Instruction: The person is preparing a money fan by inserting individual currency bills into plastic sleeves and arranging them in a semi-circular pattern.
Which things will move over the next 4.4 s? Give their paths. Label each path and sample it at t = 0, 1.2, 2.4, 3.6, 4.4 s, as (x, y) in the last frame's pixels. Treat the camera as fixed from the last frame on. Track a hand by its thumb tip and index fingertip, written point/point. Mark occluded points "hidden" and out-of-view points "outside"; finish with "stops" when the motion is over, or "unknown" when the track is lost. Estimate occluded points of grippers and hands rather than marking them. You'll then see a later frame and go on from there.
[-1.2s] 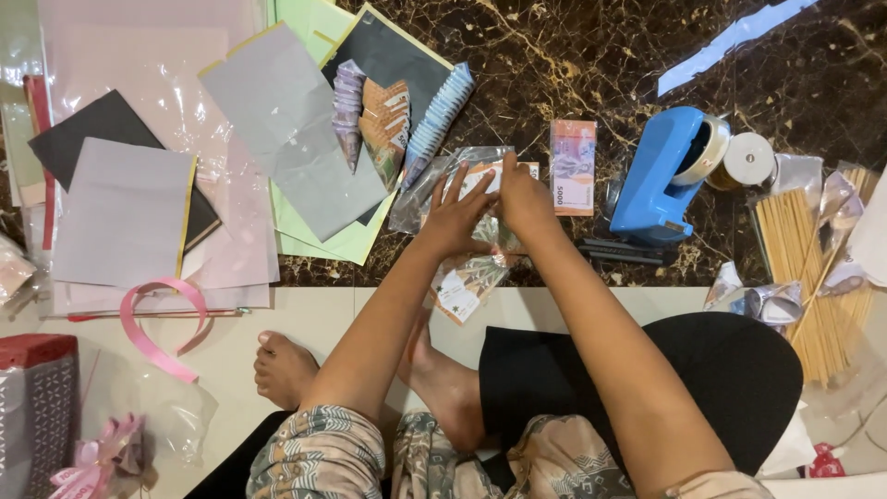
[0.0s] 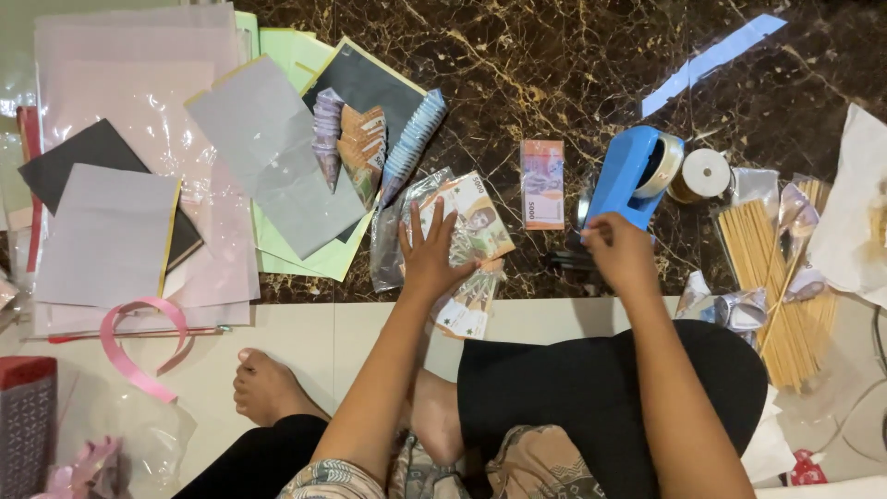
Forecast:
sleeved 5000 banknote: (542, 184) (565, 171) (500, 196) (487, 204) (488, 206)
left hand: (480, 268)/(454, 215) (479, 262)/(451, 212) (483, 225)/(474, 217) (479, 249)/(478, 217) (478, 250)/(480, 214)
right hand: (589, 240)/(588, 231) (589, 194)/(590, 186) (517, 234)/(549, 187) (493, 257)/(491, 234) (494, 253)/(491, 224)

